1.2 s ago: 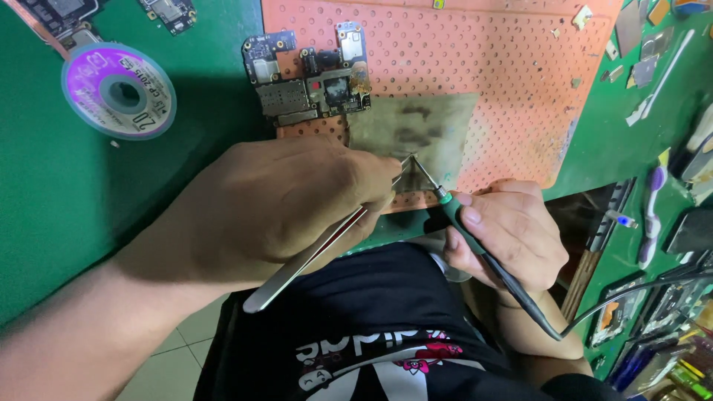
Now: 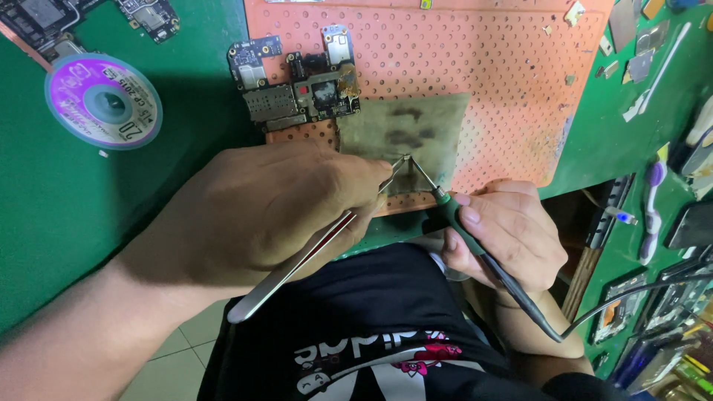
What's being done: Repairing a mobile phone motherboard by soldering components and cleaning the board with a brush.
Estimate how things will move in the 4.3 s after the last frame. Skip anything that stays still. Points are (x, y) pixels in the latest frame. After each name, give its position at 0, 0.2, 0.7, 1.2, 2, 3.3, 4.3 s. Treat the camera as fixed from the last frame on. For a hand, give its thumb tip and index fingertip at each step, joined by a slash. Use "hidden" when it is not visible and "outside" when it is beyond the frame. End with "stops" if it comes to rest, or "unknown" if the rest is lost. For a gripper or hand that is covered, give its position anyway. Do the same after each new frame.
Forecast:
green-handled soldering iron: (480, 248) (478, 250) (480, 250) (480, 252) (479, 250) (507, 246) (508, 245)
right hand: (447, 231)/(464, 215) (446, 234)/(462, 216) (448, 235)/(465, 212) (448, 235)/(464, 214) (448, 235)/(464, 212) (474, 232)/(491, 207) (475, 232)/(494, 206)

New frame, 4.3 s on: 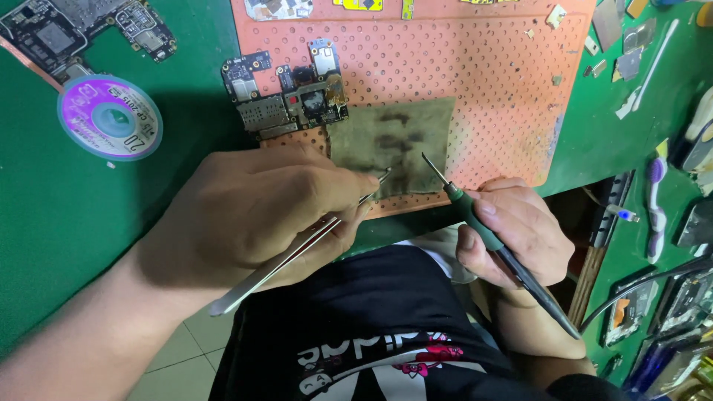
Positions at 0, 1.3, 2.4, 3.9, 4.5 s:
silver metal tweezers: (301, 245) (304, 262) (309, 251) stops
green-handled soldering iron: (496, 244) (500, 244) (486, 250) (477, 254) (478, 254)
left hand: (364, 210)/(366, 190) (367, 220)/(355, 216) (368, 205)/(353, 215) (364, 200)/(364, 201) (365, 201)/(365, 201)
right hand: (464, 232)/(480, 206) (465, 231)/(482, 207) (449, 240)/(462, 215) (438, 239)/(452, 217) (439, 237)/(455, 216)

